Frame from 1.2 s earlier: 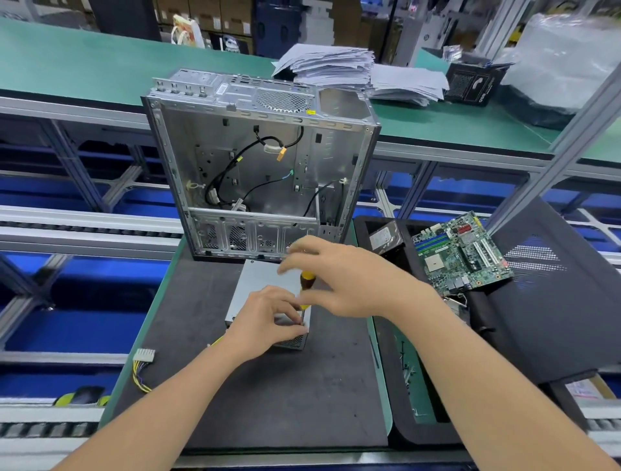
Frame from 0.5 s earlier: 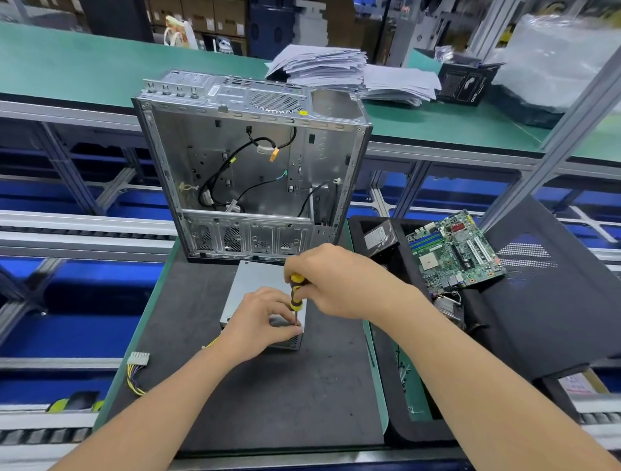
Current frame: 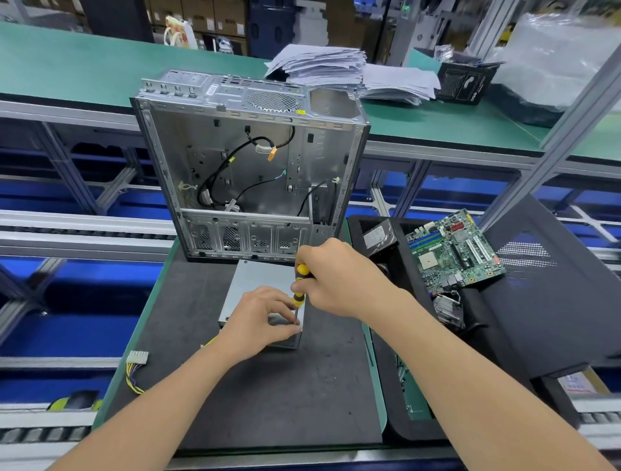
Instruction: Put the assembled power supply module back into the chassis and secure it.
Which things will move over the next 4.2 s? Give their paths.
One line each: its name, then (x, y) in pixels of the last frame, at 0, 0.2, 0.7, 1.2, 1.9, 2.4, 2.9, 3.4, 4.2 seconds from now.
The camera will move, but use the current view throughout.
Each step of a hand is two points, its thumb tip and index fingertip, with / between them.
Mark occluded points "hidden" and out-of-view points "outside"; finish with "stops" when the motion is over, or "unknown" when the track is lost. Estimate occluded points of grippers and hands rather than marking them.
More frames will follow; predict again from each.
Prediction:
gray metal power supply with cables: (262, 301) (262, 301) (262, 301) (266, 303) (292, 303) (294, 318) (299, 296) (304, 292) (297, 296)
yellow and black screwdriver: (299, 294) (303, 296) (313, 285) (313, 298) (339, 303) (343, 314) (344, 301) (327, 285) outside
left hand: (299, 329)/(296, 326) (300, 329)/(296, 327) (284, 275)/(285, 273) (237, 299)/(240, 293) (239, 294)/(240, 288) (262, 291)/(247, 279) (274, 271)/(267, 270) (283, 279)/(284, 279) outside
right hand: (296, 280)/(310, 272) (295, 281)/(309, 274) (329, 292)/(320, 288) (295, 303)/(312, 313) (300, 326)/(338, 292) (316, 324)/(332, 332) (323, 301)/(338, 320) (329, 291)/(313, 285) outside

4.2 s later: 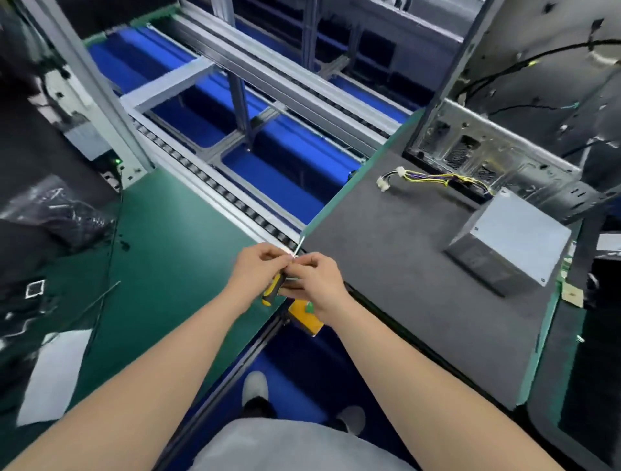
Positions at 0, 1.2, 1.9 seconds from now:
yellow and black screwdriver: (280, 277) (202, 296) (202, 296)
left hand: (289, 258)/(290, 261) (292, 282)/(298, 277) (306, 307)/(311, 302)
right hand: (285, 269)/(292, 267) (314, 296)/(312, 288) (309, 306)/(331, 305)

